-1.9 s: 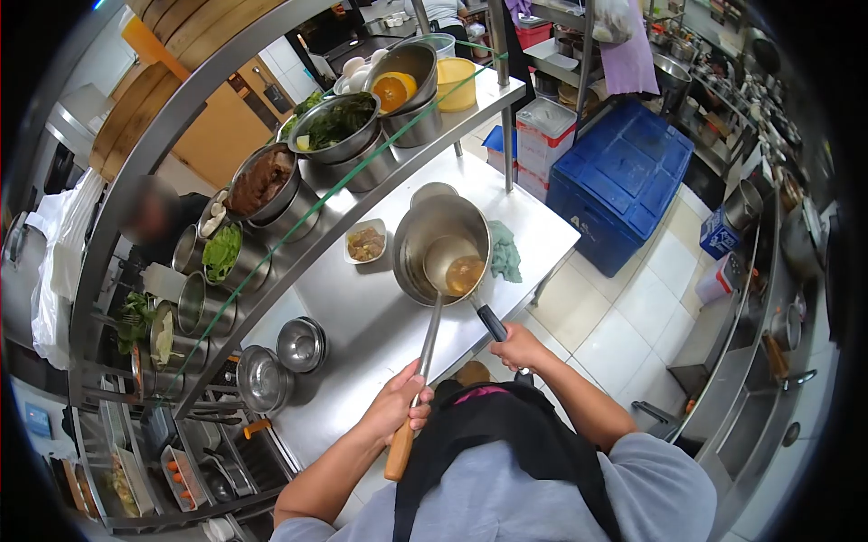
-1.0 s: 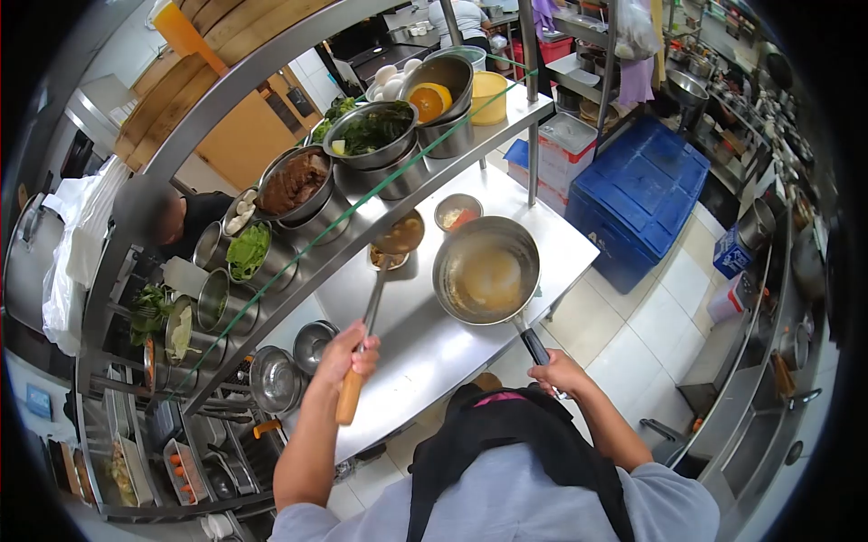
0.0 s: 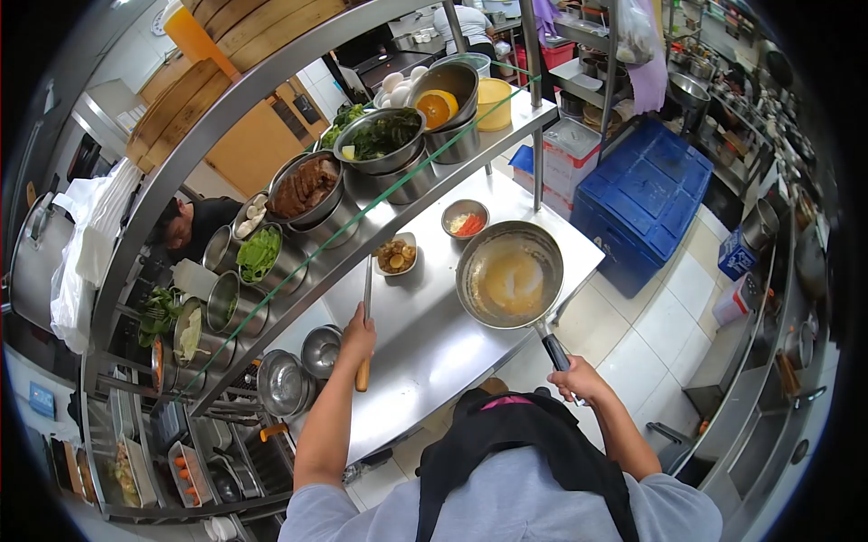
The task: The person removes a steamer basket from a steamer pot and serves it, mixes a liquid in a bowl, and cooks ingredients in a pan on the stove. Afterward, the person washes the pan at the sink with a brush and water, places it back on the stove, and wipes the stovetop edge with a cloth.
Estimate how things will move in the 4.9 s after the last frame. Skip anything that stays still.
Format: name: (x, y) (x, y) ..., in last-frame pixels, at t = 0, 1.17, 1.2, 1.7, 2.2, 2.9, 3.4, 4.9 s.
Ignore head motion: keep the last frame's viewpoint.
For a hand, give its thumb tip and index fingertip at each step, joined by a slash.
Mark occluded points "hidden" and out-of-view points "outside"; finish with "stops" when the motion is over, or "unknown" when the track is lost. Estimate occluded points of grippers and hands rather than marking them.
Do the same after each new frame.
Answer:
steel frying pan with black handle: (510, 276) (486, 273) (487, 274) (476, 265) (495, 283) (522, 283) (546, 303) (793, 399)
steel ladle with wooden handle: (368, 295) (420, 337) (415, 336) (446, 349) (385, 314) (363, 292) (362, 305) (765, 431)
left hand: (371, 320)/(360, 304) (383, 376)/(392, 351) (379, 374)/(387, 349) (429, 395)/(429, 375) (378, 339)/(387, 328) (366, 317)/(366, 306) (366, 338)/(360, 321) (798, 402)/(800, 405)
right hand: (549, 379)/(558, 375) (543, 371)/(552, 365) (543, 372)/(551, 366) (527, 367)/(533, 363) (539, 383)/(548, 380) (548, 395)/(557, 390) (553, 427)/(564, 425) (762, 442)/(750, 438)

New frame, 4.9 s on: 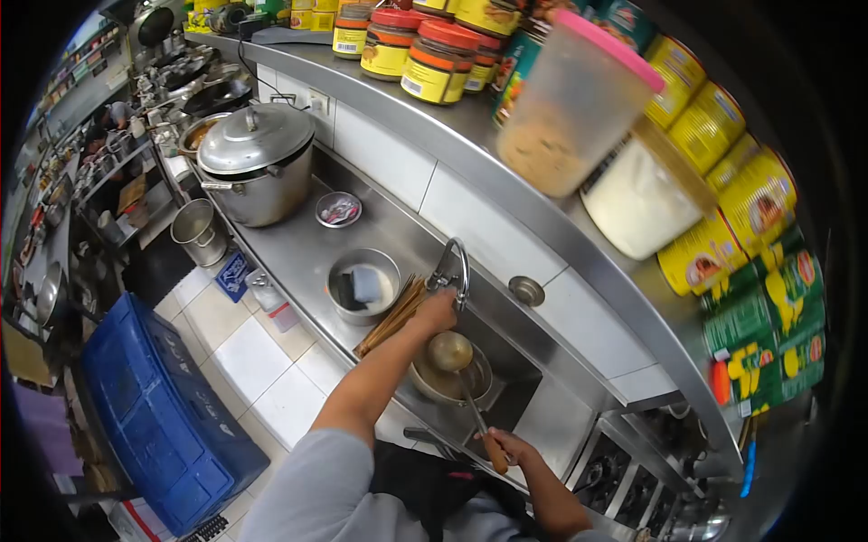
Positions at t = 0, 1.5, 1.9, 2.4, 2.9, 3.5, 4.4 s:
steel ladle with wooden handle: (472, 404) (457, 400) (477, 412) (494, 398) (492, 404) (494, 405) (470, 402)
bamboo wok brush: (391, 317) (405, 315) (447, 371) (427, 352) (417, 348) (447, 341) (428, 331)
left hand: (450, 317)/(453, 302) (379, 348)/(379, 326) (422, 376)/(421, 362) (414, 365)/(418, 348) (409, 379)/(411, 354) (418, 354)/(423, 337) (419, 363)/(421, 341)
right hand: (489, 427)/(474, 438) (459, 402)/(461, 407) (491, 428)/(486, 433) (499, 444)/(507, 438) (496, 443)/(500, 449) (508, 447)/(516, 450) (481, 420)/(478, 432)

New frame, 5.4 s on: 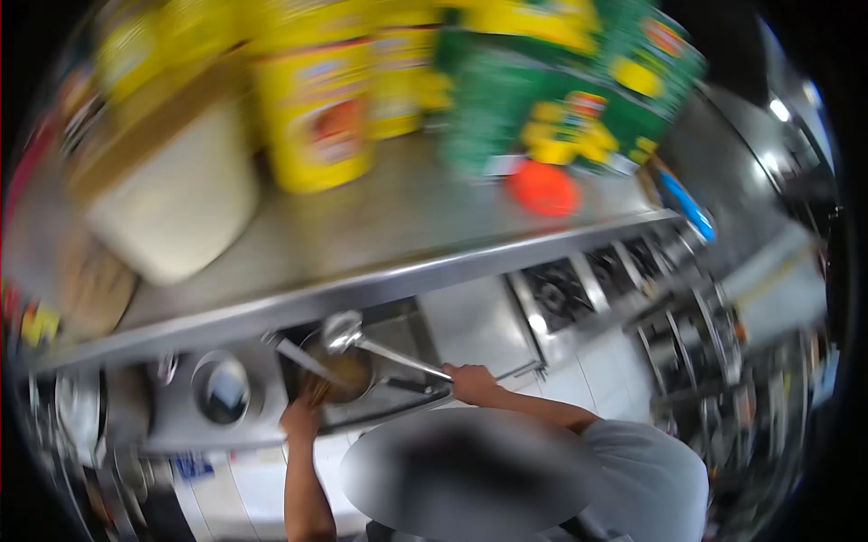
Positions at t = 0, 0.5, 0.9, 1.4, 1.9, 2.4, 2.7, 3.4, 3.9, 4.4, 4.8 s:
steel frying pan with black handle: (336, 367) (336, 367) (336, 367) (336, 367) (336, 367) (321, 374) (317, 378) (330, 375) (339, 369) (352, 334) (362, 316)
steel ladle with wooden handle: (393, 355) (571, 310) (571, 294) (548, 302) stops
bamboo wok brush: (315, 390) (361, 408) (364, 391) (354, 383) (320, 380) (314, 372) (348, 353) (319, 375) (324, 374) (288, 393) (260, 385)
left hand: (320, 408)/(315, 397) (371, 427)/(358, 421) (375, 422)/(359, 411) (362, 408)/(355, 407) (324, 403)/(325, 401) (318, 388)/(316, 388) (347, 366)/(344, 366) (322, 390)/(322, 389) (332, 391)/(326, 388) (301, 433)/(292, 414) (281, 431)/(263, 412)
right hand: (456, 387)/(449, 376) (584, 353)/(584, 346) (579, 329)/(581, 322) (432, 337)/(425, 332) (380, 370)/(383, 362) (389, 394)/(406, 399) (376, 382)/(399, 392) (386, 380)/(412, 387) (395, 378)/(421, 380) (427, 352)/(439, 342) (448, 359)/(464, 352)

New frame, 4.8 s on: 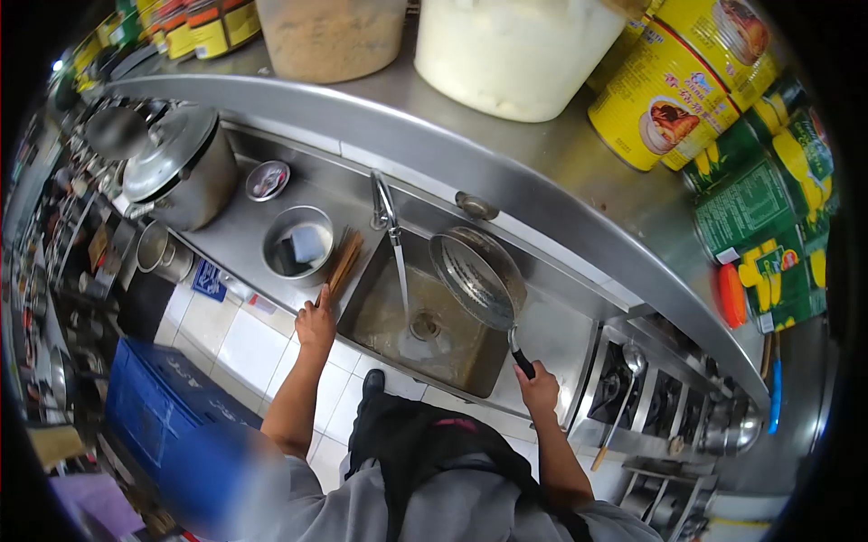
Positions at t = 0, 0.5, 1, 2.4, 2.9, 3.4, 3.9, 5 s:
steel frying pan with black handle: (477, 279) (501, 300) (541, 343) (683, 483) (703, 431) (701, 414) stops
steel ladle with wooden handle: (621, 406) (621, 406) (621, 406) (627, 405) (694, 440) stops
beige wiping cloth: (675, 444) (675, 444) (675, 444) (675, 444) (675, 444) (677, 443) (639, 441) (589, 322)
left hand: (328, 315)/(327, 288) (398, 251)/(406, 254) (393, 256)/(391, 252) (612, 442)/(609, 431) (681, 472)/(677, 474) (691, 456)/(688, 456) (649, 447)/(655, 440) (608, 346)/(609, 340)
right hand: (516, 369)/(532, 374) (518, 392)/(531, 402) (534, 453)/(536, 452) (647, 525)/(645, 528) (686, 478)/(686, 479) (689, 461)/(690, 461) (685, 473)/(680, 477) (637, 462)/(631, 463)

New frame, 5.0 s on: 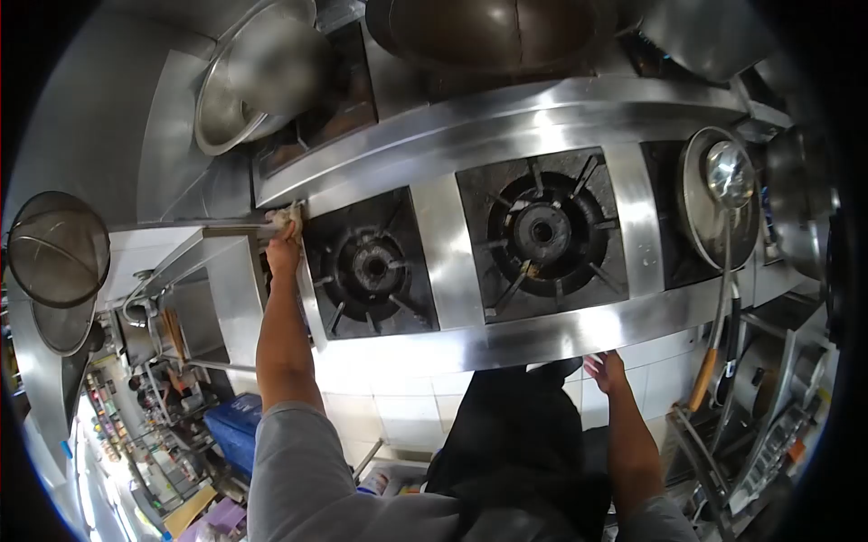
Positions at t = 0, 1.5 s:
beige wiping cloth: (283, 220) (421, 235)
left hand: (294, 239)/(300, 226) (421, 238)/(429, 213)
right hand: (605, 344)/(598, 342) (665, 325)/(660, 316)

